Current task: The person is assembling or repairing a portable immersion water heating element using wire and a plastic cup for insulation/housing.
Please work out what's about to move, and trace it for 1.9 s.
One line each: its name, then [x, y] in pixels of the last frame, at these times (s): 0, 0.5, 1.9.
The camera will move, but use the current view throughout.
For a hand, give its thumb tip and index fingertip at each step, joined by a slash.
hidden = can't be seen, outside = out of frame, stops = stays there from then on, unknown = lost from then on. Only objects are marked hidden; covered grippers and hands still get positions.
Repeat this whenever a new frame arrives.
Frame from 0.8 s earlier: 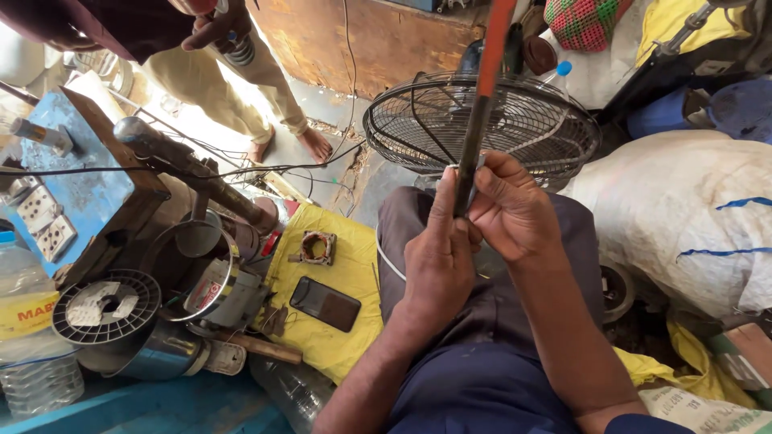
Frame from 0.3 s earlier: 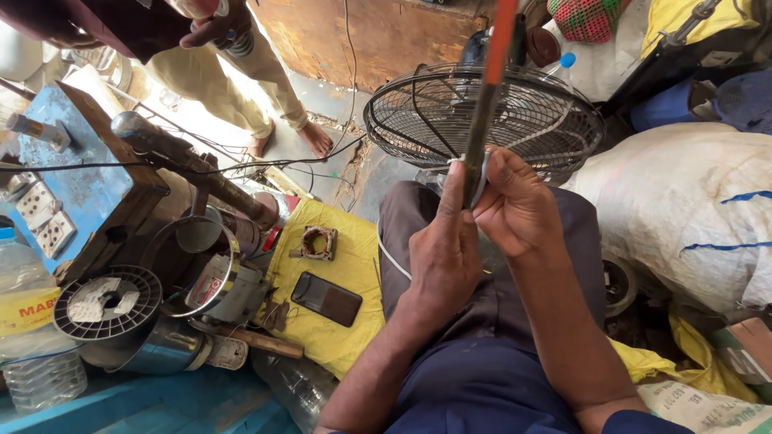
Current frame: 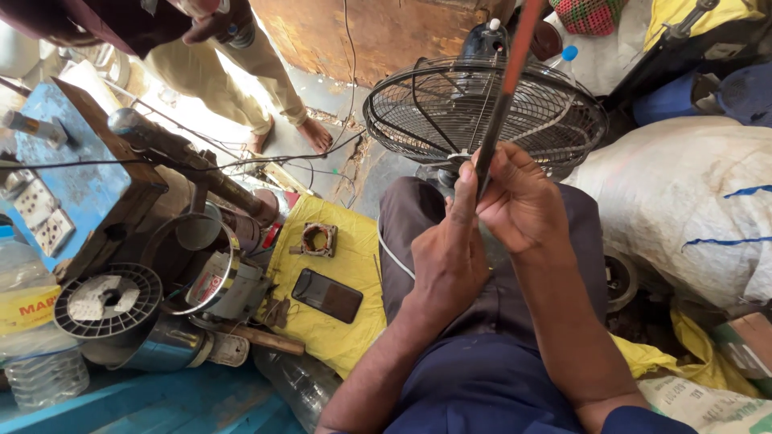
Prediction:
orange and black hacksaw blade: [504, 99] [525, 91] [574, 79]
left hand: [469, 212]/[459, 165] [485, 222]/[480, 166] [503, 225]/[508, 168]
right hand: [507, 155]/[493, 150] [521, 155]/[514, 148] [559, 152]/[550, 147]

